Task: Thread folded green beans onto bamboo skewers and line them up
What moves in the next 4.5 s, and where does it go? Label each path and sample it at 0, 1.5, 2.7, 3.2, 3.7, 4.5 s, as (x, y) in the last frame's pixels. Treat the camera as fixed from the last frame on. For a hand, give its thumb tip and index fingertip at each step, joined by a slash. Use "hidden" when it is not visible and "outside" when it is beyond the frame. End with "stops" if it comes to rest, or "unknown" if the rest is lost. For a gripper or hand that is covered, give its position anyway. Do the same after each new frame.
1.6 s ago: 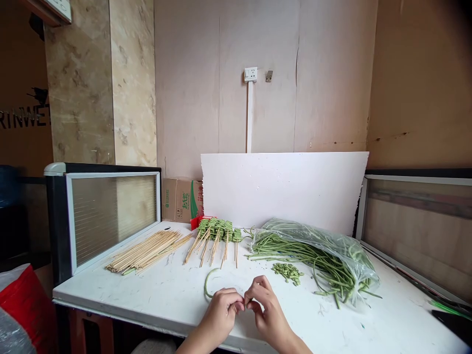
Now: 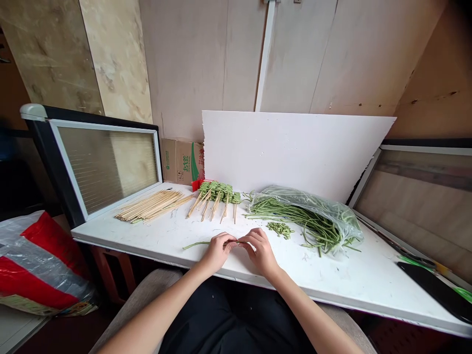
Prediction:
green bean: (207, 243) (206, 244) (211, 241) (216, 235) stops
left hand: (235, 242)/(238, 242) (239, 246)/(240, 247) (238, 248)/(243, 251) (239, 246)/(243, 252) (243, 248)/(244, 250) (237, 244)/(240, 235)
right hand: (242, 242)/(237, 241) (261, 241)/(260, 243) (244, 246)/(241, 249) (246, 240)/(245, 243) (263, 229)/(260, 229) (239, 246)/(237, 245)

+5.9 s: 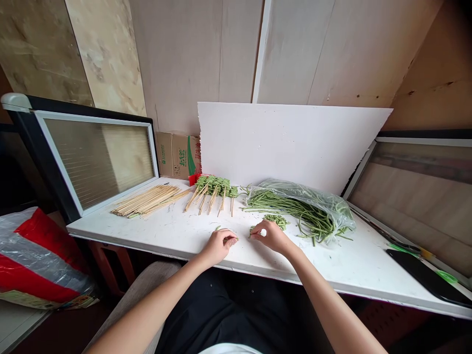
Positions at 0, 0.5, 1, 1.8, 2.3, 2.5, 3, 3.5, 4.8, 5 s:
green bean: (219, 229) (216, 229) (231, 235) hidden hidden hidden (231, 240) (236, 237) (227, 240) (227, 240)
left hand: (237, 239)/(238, 241) (234, 239)/(240, 237) (238, 240)/(238, 235) (234, 244)/(237, 252) (238, 239)/(240, 239) (239, 240)/(240, 237) (242, 246)/(235, 226) (239, 239)/(238, 237) (237, 237)/(238, 241) (237, 237)/(238, 241)
right hand: (254, 235)/(251, 237) (258, 225)/(252, 228) (242, 233)/(237, 235) (244, 243)/(236, 247) (249, 237)/(250, 239) (248, 239)/(250, 238) (236, 244)/(231, 240) (244, 235)/(243, 235) (251, 236)/(252, 235) (253, 242)/(254, 240)

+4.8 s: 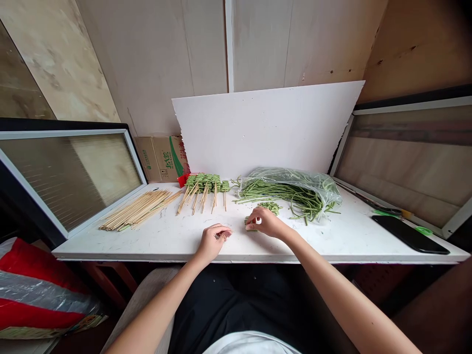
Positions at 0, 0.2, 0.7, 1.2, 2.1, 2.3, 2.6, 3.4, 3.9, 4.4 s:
green bean: (222, 235) (222, 235) (222, 234) (226, 231) (227, 226) (229, 230) (229, 239) (231, 238) stops
right hand: (245, 227)/(246, 226) (248, 232)/(249, 230) (242, 235)/(241, 228) (233, 231)/(232, 230) (230, 232)/(230, 233) (233, 226)/(231, 223) (237, 225)/(233, 228) (247, 210)/(247, 211) (276, 207)/(273, 206) (272, 207)/(270, 207)

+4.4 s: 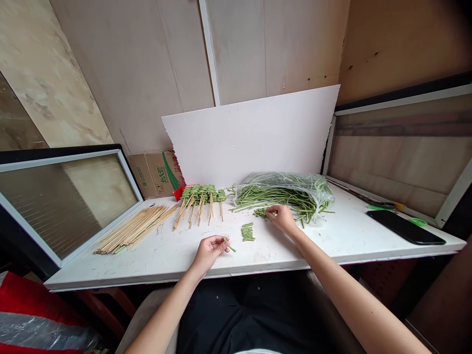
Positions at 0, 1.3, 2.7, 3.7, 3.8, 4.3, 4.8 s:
green bean: (231, 248) (227, 236) (246, 212) (246, 213) (245, 212) (245, 214) (254, 209)
bamboo skewer: hidden hidden hidden hidden hidden (164, 213) (219, 222)
left hand: (230, 242)/(229, 241) (223, 239)/(222, 235) (140, 245)/(142, 248) (143, 242)/(143, 247) (143, 242)/(144, 247) (159, 231)/(164, 228) (200, 235)/(205, 236)
right hand: (268, 213)/(266, 213) (232, 238)/(231, 237) (248, 214)/(248, 217) (248, 216)/(249, 218) (248, 216)/(249, 218) (248, 216)/(249, 216) (254, 211)/(253, 211)

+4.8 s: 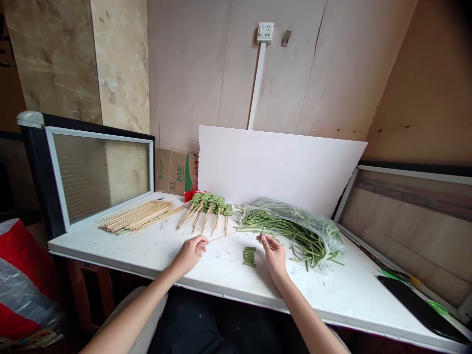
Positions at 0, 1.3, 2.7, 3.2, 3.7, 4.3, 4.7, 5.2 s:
left hand: (203, 243)/(207, 245) (206, 247)/(209, 251) (204, 247)/(208, 251) (203, 249)/(207, 253) (202, 250)/(207, 253) (209, 249)/(210, 250) (205, 253)/(212, 256) (202, 256)/(211, 258)

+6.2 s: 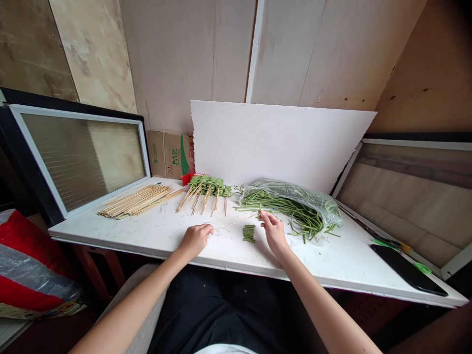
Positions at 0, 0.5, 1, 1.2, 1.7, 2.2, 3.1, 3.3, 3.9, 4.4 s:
green bean: (260, 208) (259, 208) (262, 208) (260, 207) (259, 207) (262, 206) (253, 212) (247, 216) (244, 220) (237, 221)
left hand: (202, 234)/(211, 234) (204, 234)/(212, 235) (209, 231)/(215, 234) (204, 234)/(213, 235) (204, 231)/(211, 236) (216, 230)/(215, 234) (209, 231)/(216, 236) (210, 232)/(218, 236) (219, 233)/(223, 236) (211, 229)/(216, 231)
right hand: (262, 213)/(258, 213) (261, 212)/(258, 213) (263, 211)/(260, 212) (262, 211)/(259, 213) (260, 212)/(257, 212) (263, 210)/(261, 212) (254, 216)/(251, 218) (249, 218)/(247, 222) (246, 221)/(244, 226) (248, 239)/(251, 235)

